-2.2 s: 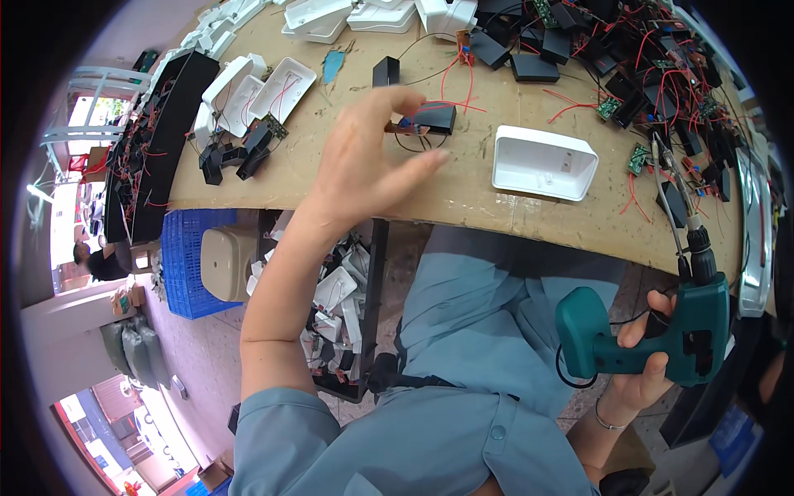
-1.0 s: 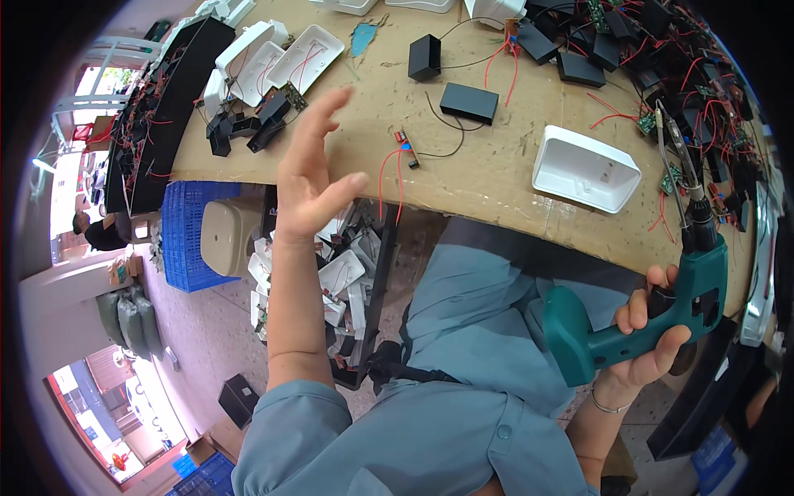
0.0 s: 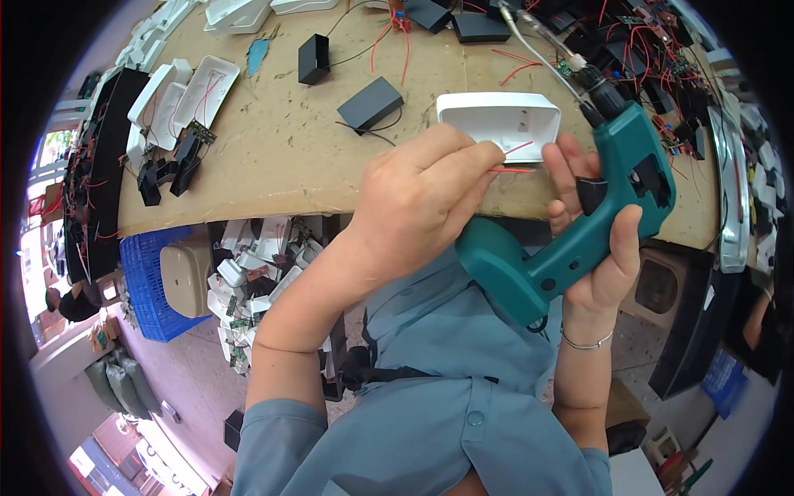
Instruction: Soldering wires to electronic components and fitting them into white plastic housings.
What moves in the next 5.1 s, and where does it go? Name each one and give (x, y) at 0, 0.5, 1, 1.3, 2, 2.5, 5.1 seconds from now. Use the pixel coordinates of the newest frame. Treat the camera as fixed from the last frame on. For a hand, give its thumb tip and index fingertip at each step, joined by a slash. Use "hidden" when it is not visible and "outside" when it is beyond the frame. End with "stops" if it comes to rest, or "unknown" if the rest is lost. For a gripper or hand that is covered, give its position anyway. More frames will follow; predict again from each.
teal soldering gun: (617, 186) (670, 277) (661, 312) (638, 326) (612, 314) (607, 304) (620, 355)
white plastic housing: (499, 124) (499, 124) (499, 124) (511, 125) (521, 126) (527, 129) (530, 130)
left hand: (484, 176)/(496, 156) (495, 184)/(503, 168) (498, 175)/(500, 164) (496, 152)/(500, 143) (508, 138)/(503, 134) (509, 138)/(504, 134) (516, 139)/(509, 133)
right hand: (645, 211)/(595, 148) (661, 316)/(644, 229) (637, 355)/(646, 271) (604, 366)/(620, 292) (563, 348)/(590, 286) (556, 333)/(587, 280) (565, 390)/(596, 316)

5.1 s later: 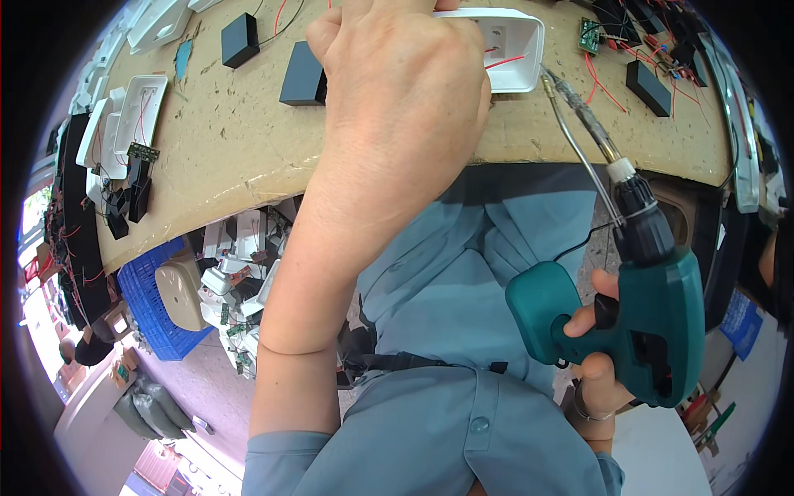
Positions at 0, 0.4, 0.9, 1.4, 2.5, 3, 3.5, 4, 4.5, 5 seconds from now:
teal soldering gun: (648, 325) (662, 325) (655, 322) (641, 312) (630, 255) (630, 252) (626, 255) (629, 264) (626, 262) (640, 292)
white plastic housing: (493, 51) (477, 49) (464, 48) (484, 50) (495, 49) (496, 47) (498, 47) (497, 45) stops
black module with circuit board and red wires: (304, 74) (291, 92) (308, 67) (300, 74) stops
left hand: (476, 64)/(464, 57) (470, 84)/(466, 72) (461, 96)/(472, 79) (475, 73)/(469, 50) (498, 31)/(488, 34) (497, 28)/(490, 35) (498, 28)/(491, 33) (494, 29)/(487, 36) (491, 26)/(484, 31) (491, 33)/(479, 30)
right hand: (583, 377)/(613, 275) (607, 369)/(647, 272) (600, 367)/(637, 270) (584, 361)/(616, 265) (567, 295)/(592, 226) (568, 290)/(588, 233) (557, 292)/(581, 251) (549, 311)/(594, 223) (548, 308)/(596, 219) (568, 325)/(613, 238)

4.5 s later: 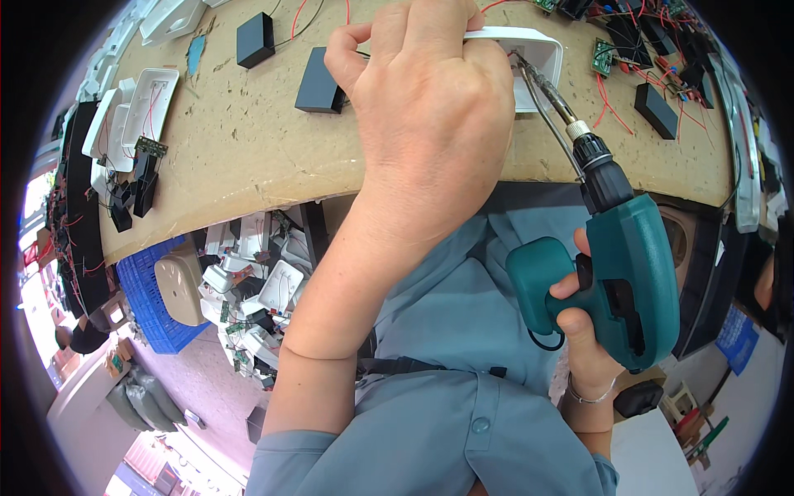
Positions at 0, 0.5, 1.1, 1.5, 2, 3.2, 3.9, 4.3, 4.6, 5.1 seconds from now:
teal soldering gun: (625, 280) (638, 310) (670, 318) (674, 308) (678, 307) (690, 311) (687, 305) (652, 172) (615, 135) (611, 129)
white plastic housing: (517, 68) (515, 66) (509, 77) (60, 191) (148, 108) stops
black module with circuit board and red wires: (319, 83) (317, 82) (329, 83) (198, 138) (136, 222) stops
black module with circuit board and red wires: (256, 40) (256, 40) (256, 40) (256, 40) (256, 40) (256, 40) (268, 76) (277, 100) (285, 119) (296, 127)
left hand: (511, 45)/(505, 51) (511, 52)/(500, 49) (488, 122)/(482, 80) (52, 222)/(56, 185) (180, 35)/(153, 31) (384, 108)/(434, 80) (332, 2)/outside (312, 89)/(311, 68) (423, 147)/(445, 122) (450, 146)/(456, 124)
right hand: (548, 322)/(599, 237) (567, 339)/(614, 256) (621, 346)/(664, 264) (634, 339)/(677, 257) (638, 339)/(678, 255) (657, 338)/(695, 261) (656, 339)/(682, 256) (677, 219)/(606, 106) (655, 169)/(569, 80) unknown

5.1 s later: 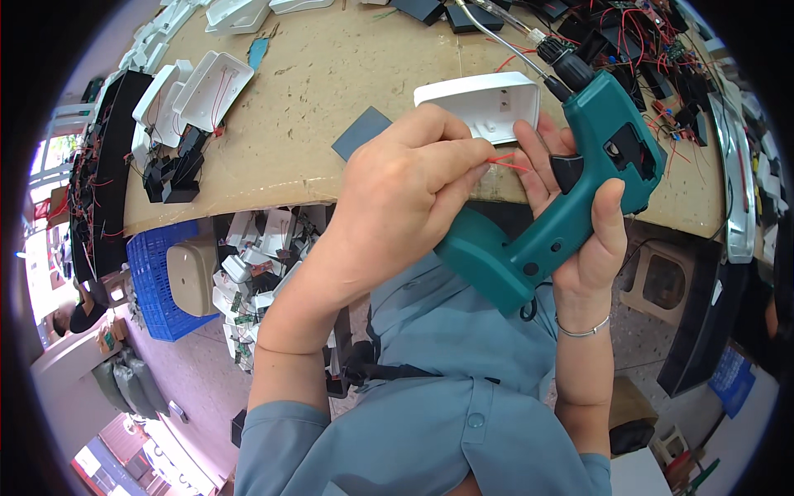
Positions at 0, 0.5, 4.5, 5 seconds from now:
teal soldering gun: (601, 162) (598, 157) (619, 267) (615, 268)

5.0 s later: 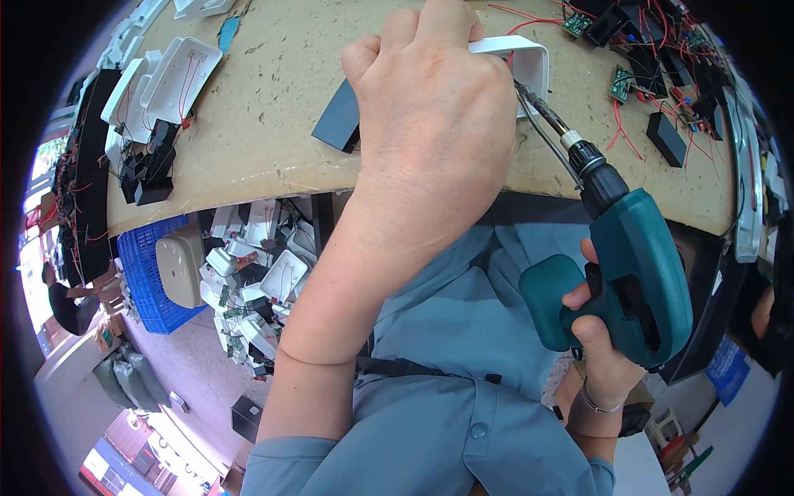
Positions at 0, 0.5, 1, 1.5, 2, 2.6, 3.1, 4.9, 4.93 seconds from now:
teal soldering gun: (633, 275) (664, 324) (663, 188) (667, 182) (671, 178) (658, 301) (643, 281) hidden hidden
white plastic housing: hidden (505, 73) (497, 75) (481, 74) (481, 74) (500, 74) stops
right hand: (571, 322)/(599, 273) (612, 363)/(647, 270) (698, 250)/(610, 137) unknown

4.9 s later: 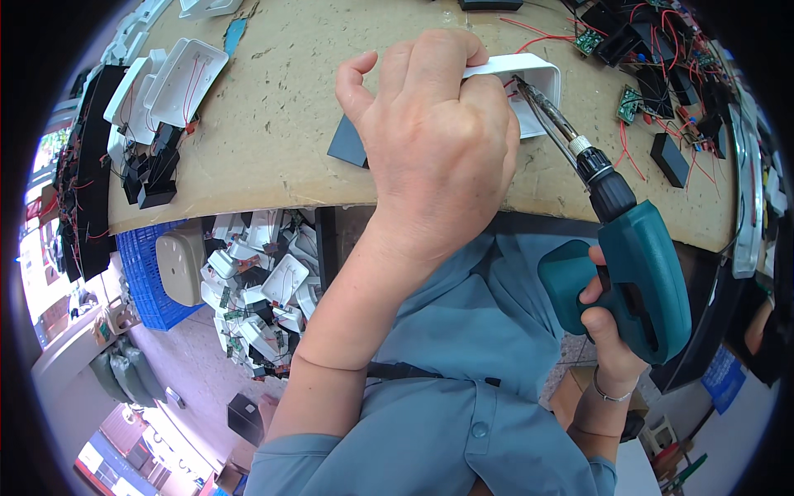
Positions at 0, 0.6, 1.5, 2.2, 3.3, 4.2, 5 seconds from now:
teal soldering gun: hidden (634, 287) (653, 338) (675, 331) (686, 319) (684, 329) (693, 321)
black module with circuit board and red wires: (349, 141) (346, 142) (348, 141) (314, 148) hidden hidden hidden
white plastic housing: (515, 94) (513, 94) (510, 95) (439, 61) (145, 58) stops
white plastic housing: hidden hidden hidden outside outside (511, 88) (509, 61)
left hand: (475, 99)/(474, 105) (476, 100)/(474, 107) (482, 103)/(473, 102) (437, 130)/(409, 38) outside (488, 74)/(491, 29) unknown

